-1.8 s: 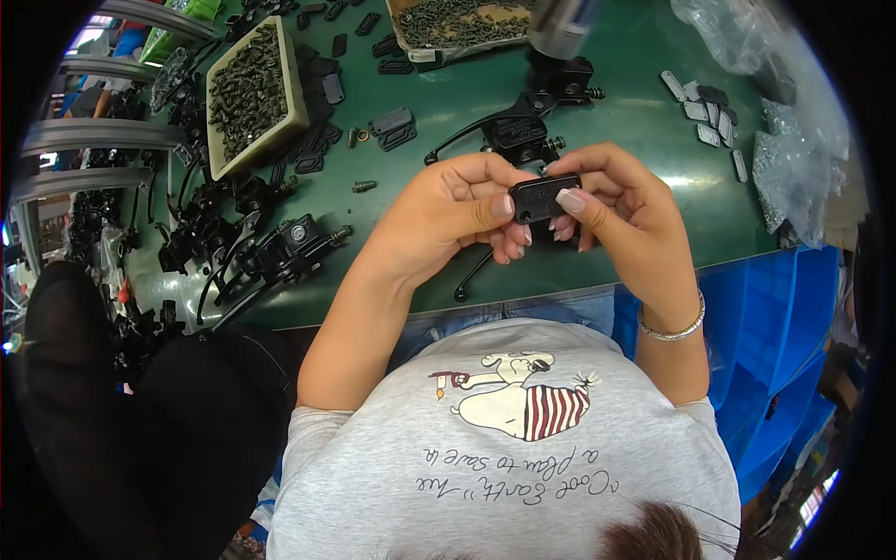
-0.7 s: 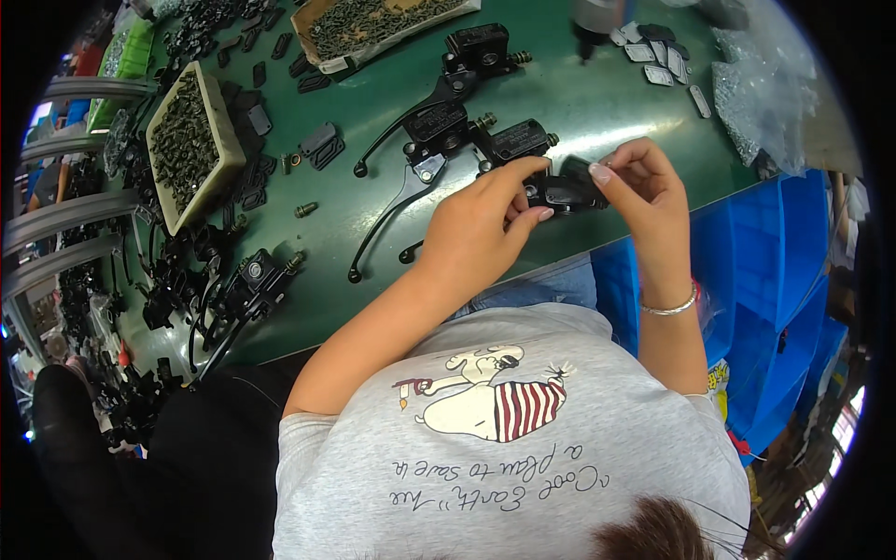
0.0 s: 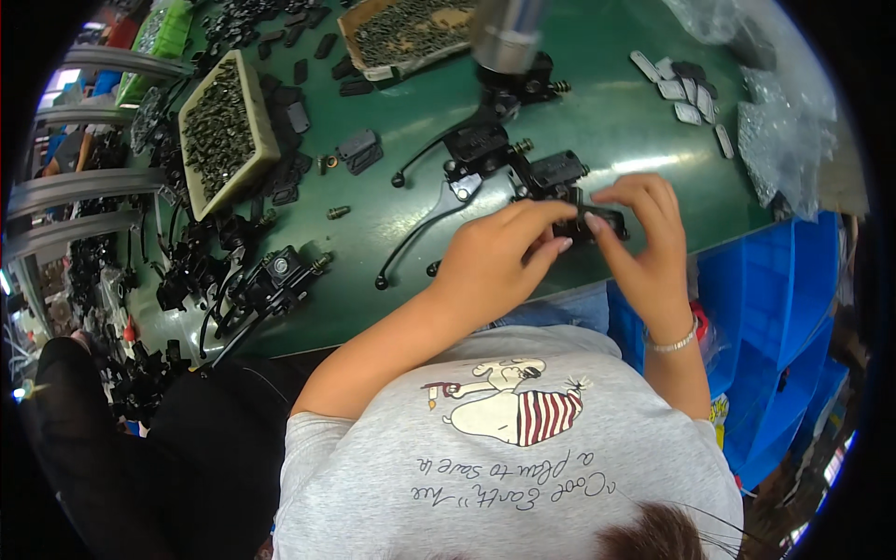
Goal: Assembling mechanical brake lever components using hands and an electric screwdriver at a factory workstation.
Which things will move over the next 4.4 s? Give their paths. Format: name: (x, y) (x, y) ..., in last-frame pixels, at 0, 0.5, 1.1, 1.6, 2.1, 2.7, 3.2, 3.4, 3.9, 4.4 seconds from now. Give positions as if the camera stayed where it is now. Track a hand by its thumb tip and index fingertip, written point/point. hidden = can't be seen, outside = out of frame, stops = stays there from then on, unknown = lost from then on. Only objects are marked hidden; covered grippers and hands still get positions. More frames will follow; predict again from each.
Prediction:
left hand: (555, 238)/(560, 205) (420, 48)/(418, 43) (463, 44)/(454, 42) (535, 74)/(527, 78) (536, 70)/(528, 76) (527, 68)/(521, 74) (524, 68)/(521, 72) (527, 71)/(518, 75) (532, 78)/(510, 81) (473, 49)/(461, 39)
right hand: (602, 216)/(602, 201) (468, 21)/(459, 5) (464, 32)/(469, 22) (527, 19)/(532, 16) (547, 52)/(549, 53) (544, 48)/(535, 51) (551, 55)/(538, 61) (550, 59)/(538, 64) (552, 52)/(538, 57) (498, 30)/(496, 19)

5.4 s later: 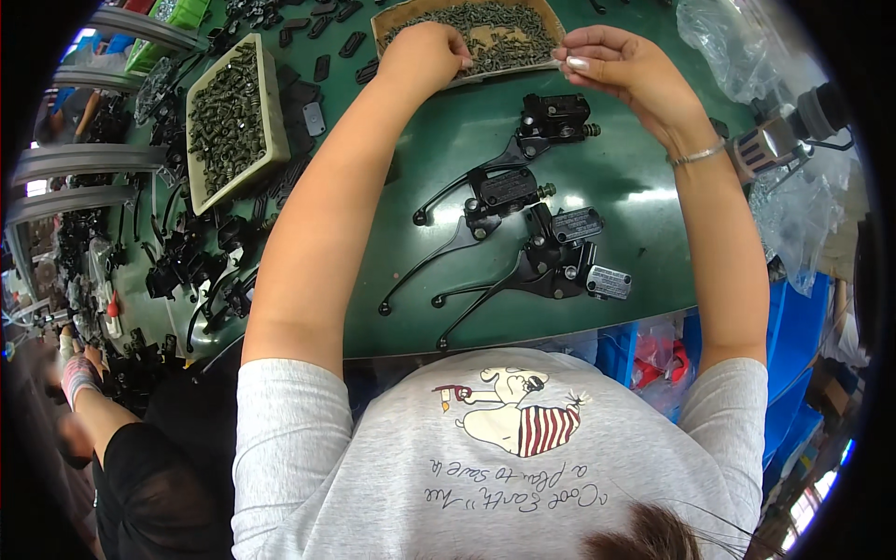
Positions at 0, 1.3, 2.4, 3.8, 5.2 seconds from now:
left hand: (465, 70)/(457, 58) (488, 188)/(487, 184) (501, 190)/(473, 188) (512, 202)/(506, 183) (446, 47)/(436, 41)
right hand: (573, 53)/(564, 40) (598, 131)/(575, 124) (578, 126)/(561, 133) (529, 158)/(534, 161) (523, 29)/(521, 23)

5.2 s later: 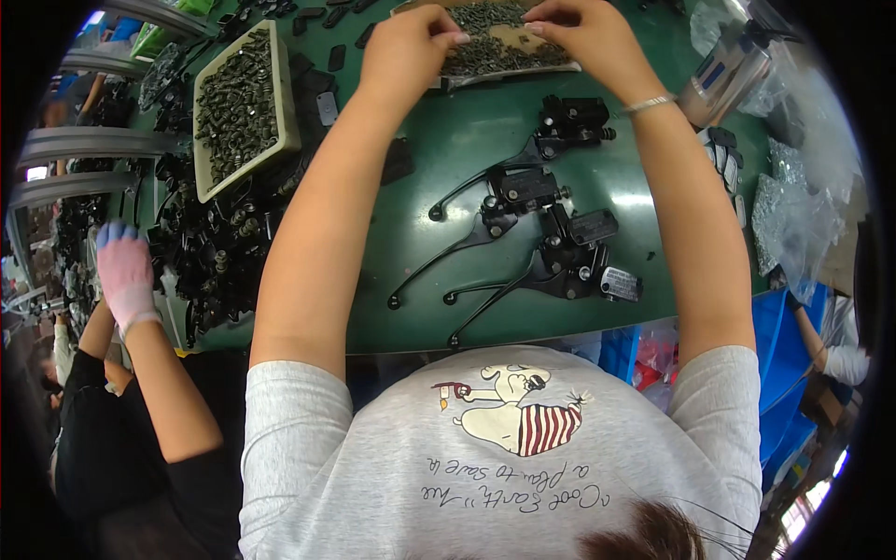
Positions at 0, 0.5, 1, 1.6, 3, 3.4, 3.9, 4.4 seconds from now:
left hand: (458, 43)/(449, 37) (548, 179)/(535, 169) (562, 241)/(560, 232) (560, 226)/(555, 225) (453, 45)/(442, 40) (428, 37)/(420, 27) (586, 280)/(587, 266) (589, 284)/(583, 270)
right hand: (537, 29)/(535, 23) (611, 194)/(604, 190) (593, 200)/(588, 199) (588, 201)/(580, 200) (511, 31)/(515, 29) (632, 225)/(627, 216) (629, 268)/(624, 263) (626, 261)/(616, 251)

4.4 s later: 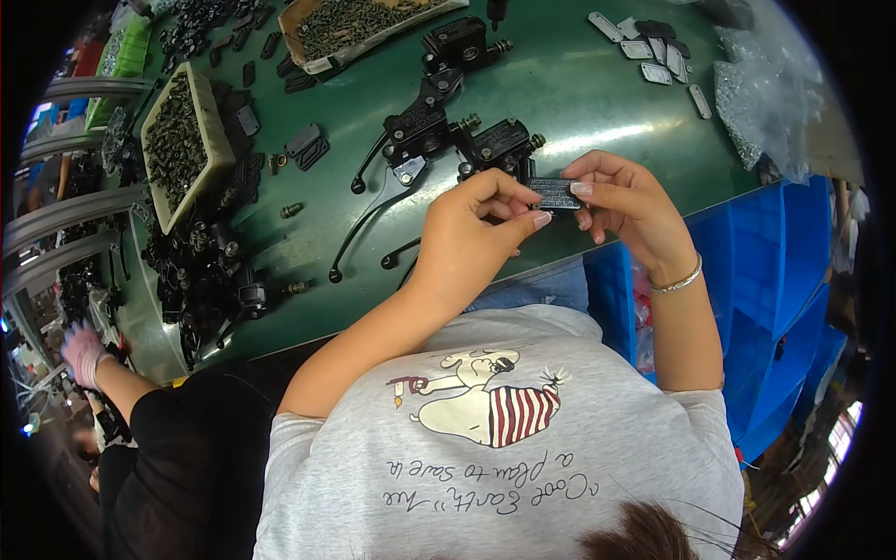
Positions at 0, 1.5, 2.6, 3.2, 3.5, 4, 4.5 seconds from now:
black rectangular reservoir cover: (556, 193) (556, 193) (552, 199) (569, 205) (572, 207) (574, 211) (582, 211)
silver electric screwdriver: hidden (706, 109) (672, 159) (705, 183) (733, 194) (710, 199) (700, 192)
black brake lever assembly: (515, 211) (515, 211) (524, 204) (534, 208) (538, 211) (541, 216) (545, 215)
left hand: (541, 219)/(531, 205) (546, 201)/(557, 179) (555, 203)/(569, 185) (566, 212)/(572, 193) (569, 221)/(570, 197) (573, 230)/(571, 202) (568, 229)/(574, 204)
right hand: (578, 183)/(566, 177) (733, 106)/(682, 14) (725, 167)/(699, 70) (762, 181)/(747, 108) (796, 200)/(778, 139) (781, 206)/(758, 151) (776, 174)/(724, 102)

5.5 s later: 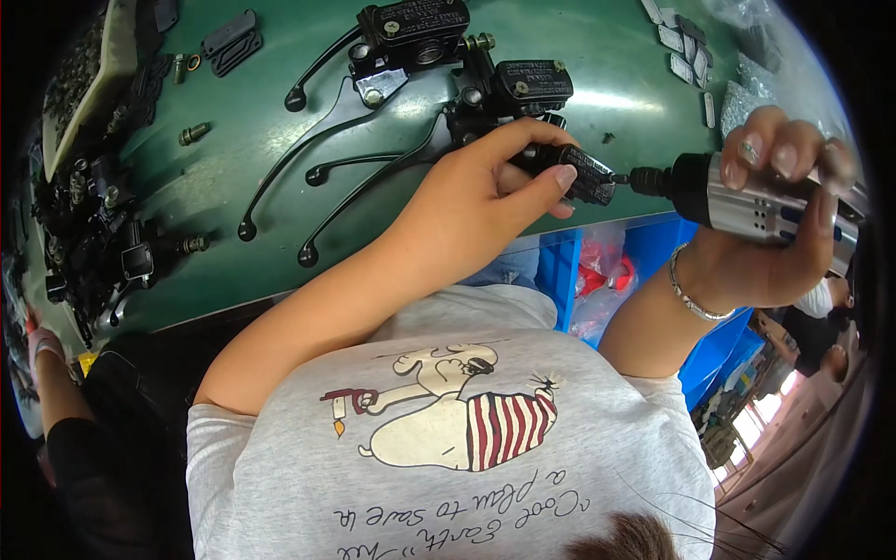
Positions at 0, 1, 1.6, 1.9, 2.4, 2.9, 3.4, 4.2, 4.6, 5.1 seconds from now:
black rectangular reservoir cover: (588, 174) (583, 174) (584, 169) (585, 169) (520, 106) (488, 110) (492, 129) (542, 152) (559, 158) (545, 157)
silver electric screwdriver: (756, 200) (743, 200) (744, 194) (747, 193) (657, 56) (626, 84) (656, 119) (713, 163) (721, 173) (708, 161)
black brake lever assembly: (533, 164) (529, 163) (529, 161) (530, 160) (467, 121) (449, 122) (437, 142) (478, 167) (499, 176) (491, 173)
left hand: (561, 179)/(561, 153) (559, 179)/(560, 155) (564, 181)/(561, 154) (561, 176)/(559, 151) (511, 123)/(497, 98) (486, 128)/(492, 90) (479, 153)/(482, 132) (516, 170)/(519, 154) (530, 179)/(532, 164) (522, 177)/(519, 164)
right hand: (828, 219)/(829, 162) (809, 219)/(812, 159) (815, 211)/(817, 151) (824, 197)/(824, 153) outside (689, 7)/outside (715, 37)/outside (761, 94)/(747, 32) (788, 150)/(759, 75) (835, 208)/(794, 120)

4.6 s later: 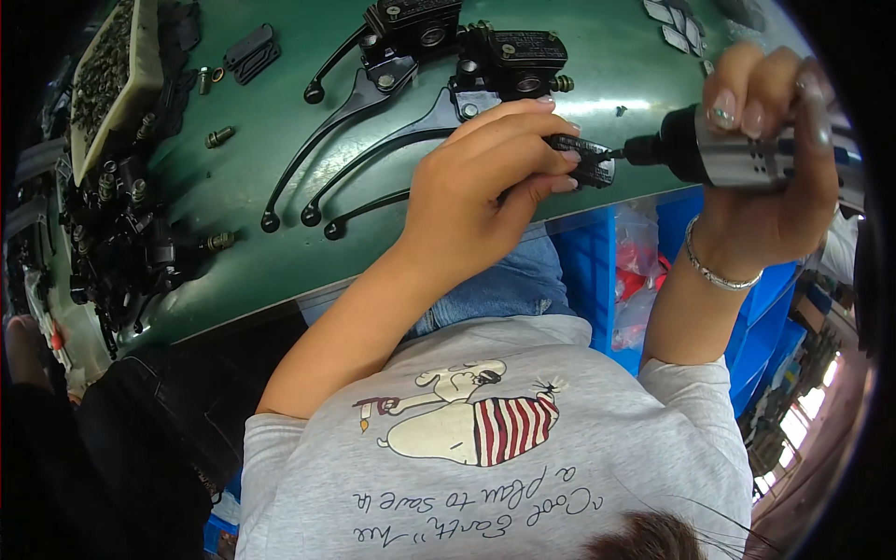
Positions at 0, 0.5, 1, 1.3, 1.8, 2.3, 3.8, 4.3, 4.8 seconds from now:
black rectangular reservoir cover: (585, 158) (569, 159) (576, 161) (571, 159) (574, 164) (576, 167) (573, 164) (549, 145) (566, 169)
silver electric screwdriver: (749, 147) (734, 138) (789, 192) (725, 142) (712, 149) (713, 149) (684, 153) hidden outside
black brake lever assembly: (525, 179) (517, 177) (519, 176) (511, 173) (519, 176) (523, 180) (539, 172) (500, 151) (500, 176)
left hand: (557, 182)/(558, 164) (549, 180)/(544, 165) (554, 185)/(552, 166) (551, 180)/(545, 157) (556, 181)/(547, 161) (556, 182)/(552, 160) (565, 193)/(573, 131) (538, 168)/(536, 122) (498, 99)/(504, 70)

